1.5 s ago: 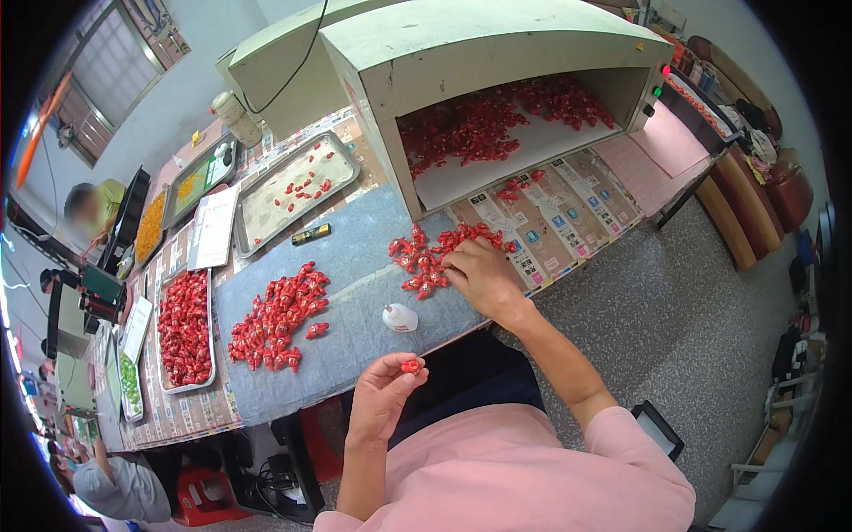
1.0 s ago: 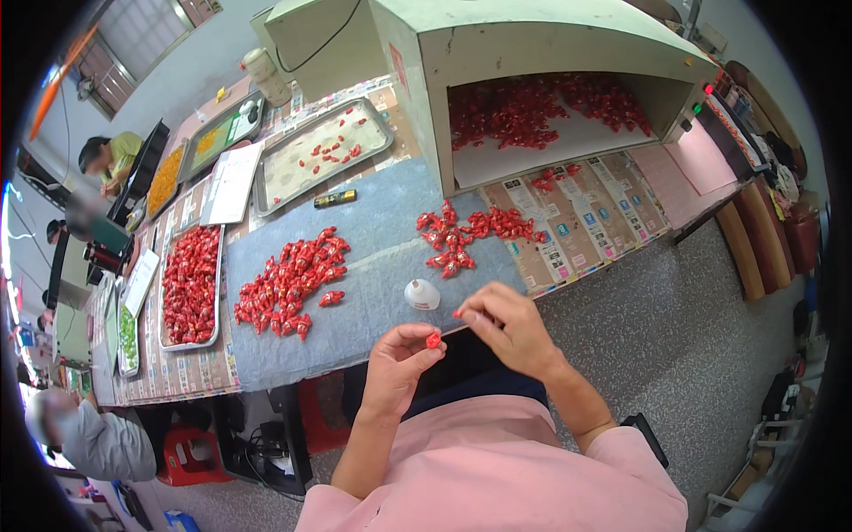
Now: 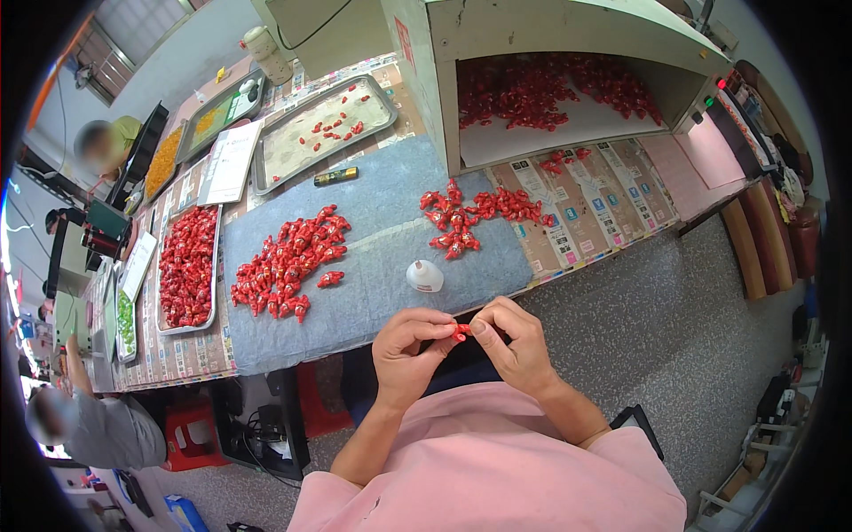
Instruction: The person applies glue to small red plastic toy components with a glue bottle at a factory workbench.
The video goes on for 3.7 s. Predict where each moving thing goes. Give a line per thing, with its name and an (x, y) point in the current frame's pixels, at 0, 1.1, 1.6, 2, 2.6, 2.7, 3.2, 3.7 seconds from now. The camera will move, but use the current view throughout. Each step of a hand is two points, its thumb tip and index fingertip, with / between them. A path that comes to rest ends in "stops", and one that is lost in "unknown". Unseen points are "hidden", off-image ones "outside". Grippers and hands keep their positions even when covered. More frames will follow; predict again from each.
white glue bottle: (425, 277) (425, 277) (425, 277) (425, 277) (430, 281) (446, 286) (509, 295) (508, 296)
red plastic toy body: (458, 334) (455, 334) (460, 339) (422, 320) (373, 304) (365, 301) (331, 289) (331, 289)
tiny red plastic toy part: (465, 329) (466, 336) (466, 341) (428, 319) hidden hidden hidden hidden
left hand: (455, 340)/(452, 331) (451, 346)/(443, 330) (454, 350)/(447, 336) (413, 328)/(407, 317) (336, 292)/(329, 286) (354, 291)/(349, 284) (443, 245)/(455, 237) (427, 260)/(437, 244)
right hand: (473, 324)/(475, 326) (471, 337)/(470, 326) (471, 341)/(472, 331) (463, 325)/(462, 312) (422, 294)/(427, 260) (438, 300)/(444, 266) (490, 302)/(500, 266) (490, 304)/(499, 266)

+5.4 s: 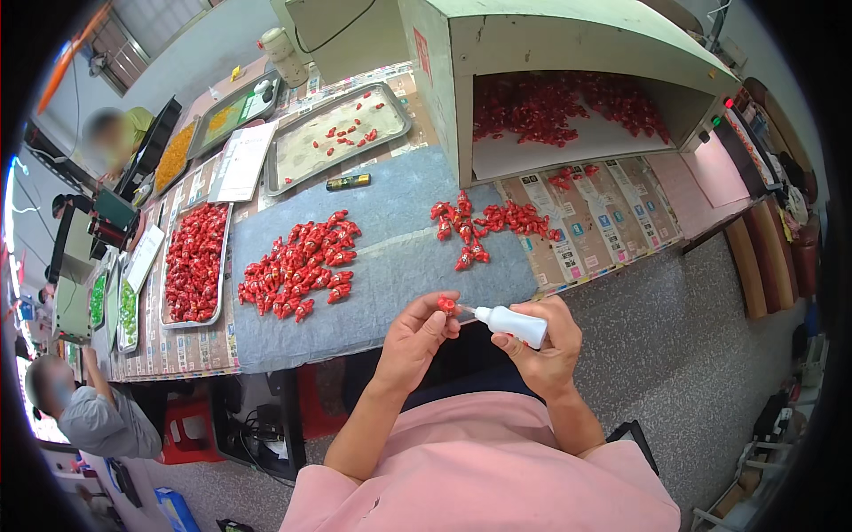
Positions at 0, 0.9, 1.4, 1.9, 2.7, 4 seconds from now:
white glue bottle: (515, 326) (517, 331) (519, 324) (521, 317) (424, 280) (424, 280)
red plastic toy body: (447, 306) (449, 308) (449, 309) (440, 309) (416, 326) (452, 337)
left hand: (440, 312)/(452, 294) (443, 314)/(455, 296) (441, 314)/(456, 296) (434, 317)/(446, 298) (412, 333)/(422, 312) (449, 348)/(447, 324)

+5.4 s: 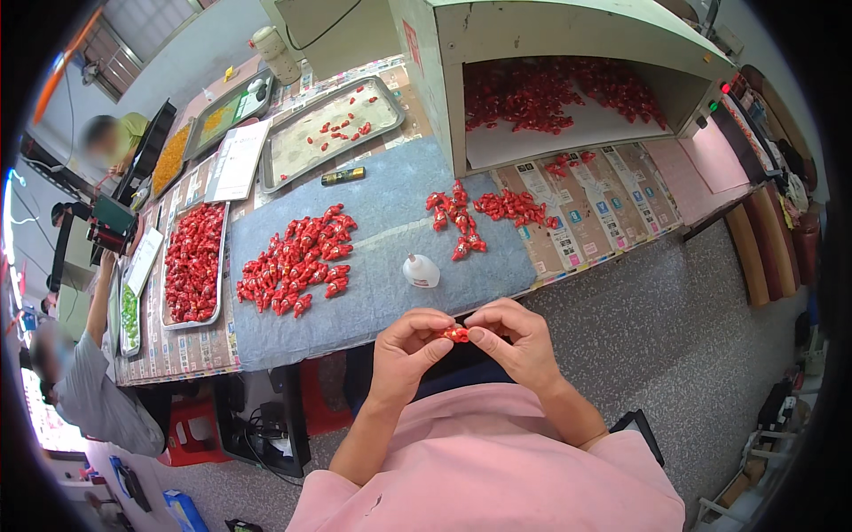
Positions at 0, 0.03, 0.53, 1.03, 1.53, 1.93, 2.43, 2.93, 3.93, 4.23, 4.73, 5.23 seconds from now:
white glue bottle: (421, 271) (421, 271) (421, 271) (421, 271) (520, 279) (533, 289) (519, 315) (511, 319) (511, 322) (511, 323) (504, 294) (439, 274)
red plastic toy body: (454, 334) (454, 334) (454, 340) (347, 282) (348, 275) stops
red plastic toy body: (461, 250) (461, 250) (461, 250) (461, 250) (461, 250) (450, 269) (437, 293) (440, 297) (441, 298) (442, 299) (436, 299) (426, 324)
tiny red plastic toy part: (465, 335) (465, 335) (460, 340) (355, 280) hidden hidden hidden hidden hidden hidden hidden hidden
left hand: (450, 343)/(448, 327) (450, 343)/(447, 327) (445, 350)/(441, 335) (351, 290)/(345, 281) (428, 274)/(424, 258) (458, 260)/(453, 236) (444, 305)/(435, 284) (447, 309)/(437, 292) (447, 309)/(438, 293) (448, 310)/(439, 292) (441, 312)/(435, 293) (424, 336)/(424, 313)
right hand: (471, 333)/(472, 318) (471, 334)/(472, 320) (465, 337)/(465, 329) (413, 288)/(420, 249) (504, 284)/(517, 252) (508, 301)/(529, 261) (493, 332)/(519, 301) (487, 335)/(509, 304) unknown

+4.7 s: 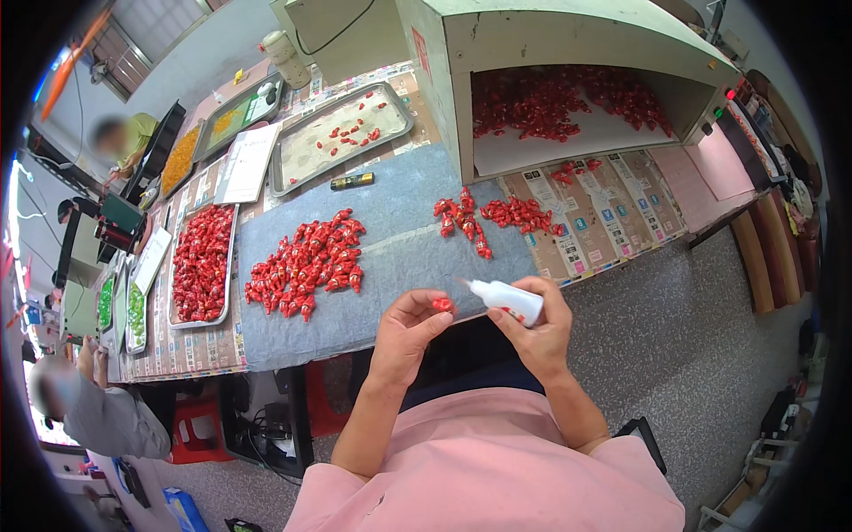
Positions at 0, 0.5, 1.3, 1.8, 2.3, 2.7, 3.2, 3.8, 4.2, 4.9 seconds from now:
white glue bottle: (510, 301) (446, 280) stops
red plastic toy body: (442, 305) (432, 329) (438, 331) (437, 322) (448, 328) (456, 332) (460, 336) (462, 340) (453, 340) (388, 313)
left hand: (447, 318)/(441, 299) (430, 340)/(430, 318) (440, 344)/(438, 325) (430, 332)/(433, 310) (446, 339)/(441, 320) (456, 341)/(448, 329) (458, 342)/(457, 335) (456, 344)/(456, 340) (450, 344)/(448, 338) (348, 306)/(346, 298)
right hand: (490, 311)/(512, 289) (440, 294)/(446, 265) (483, 235)/(479, 227) (491, 238)/(488, 229) (462, 334)/(465, 322) (473, 336)/(470, 326) (476, 340)/(469, 331) (474, 343)/(470, 335) (466, 341)/(463, 332) (476, 322)/(472, 315)

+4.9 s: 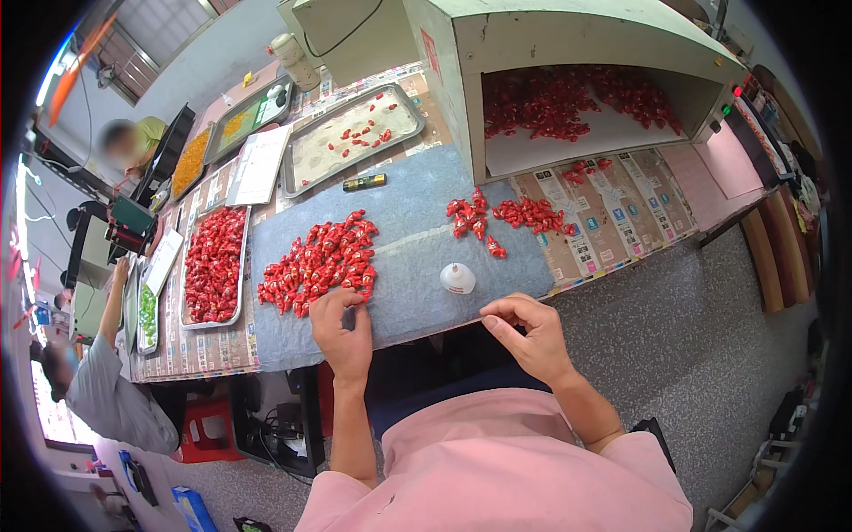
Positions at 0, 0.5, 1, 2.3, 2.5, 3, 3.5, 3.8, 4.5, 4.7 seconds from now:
white glue bottle: (458, 279) (458, 279) (536, 282) (536, 318) (533, 321) (530, 322) (530, 327) (529, 328) (530, 323) (536, 317)
red plastic toy body: (401, 313) (362, 296) stops
red plastic toy body: (495, 247) (495, 247) (495, 247) (461, 302) stops
left hand: (361, 305)/(359, 298) (362, 308)/(359, 299) (462, 271)/(470, 259) (461, 310)/(458, 292) (462, 311)/(459, 295) stops
right hand: (488, 321)/(485, 314) (461, 290)/(471, 256) (519, 295)/(527, 272) (511, 331)/(534, 305) (508, 336)/(531, 306) (508, 336)/(530, 306) (510, 341)/(529, 312) (508, 343)/(527, 314) (507, 338)/(529, 310) (511, 332)/(536, 305)

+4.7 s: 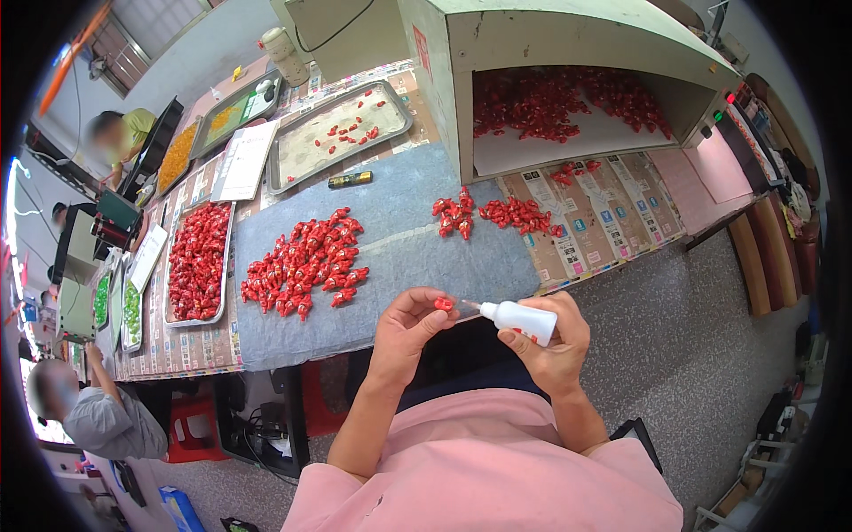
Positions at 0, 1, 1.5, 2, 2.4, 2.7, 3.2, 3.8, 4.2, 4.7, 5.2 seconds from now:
white glue bottle: (523, 319) (445, 274) stops
red plastic toy body: (443, 303) (426, 324) (427, 326) (433, 326) (448, 332) (454, 336) (461, 337) (466, 342) (468, 342) (469, 348) (466, 352)
tiny red plastic toy part: hidden hidden hidden hidden (459, 327) (460, 332) (465, 333) (469, 340) (472, 340) (474, 347) (473, 353)
left hand: (444, 313)/(441, 299) (424, 332)/(421, 316) (425, 335)/(425, 317) (437, 337)/(430, 319) (454, 341)/(440, 326) (458, 343)/(443, 333) (463, 343)/(453, 335) (466, 349)/(458, 344) (467, 348)/(460, 346) (464, 356)/(458, 347) (459, 364)/(449, 351)
right hand: (498, 333)/(523, 306) (496, 233)/(489, 213) (486, 216)/(477, 206) (500, 239)/(492, 233) (468, 328)/(462, 319) (468, 337)/(463, 328) (473, 336)/(469, 330) (475, 345)/(473, 340) unknown

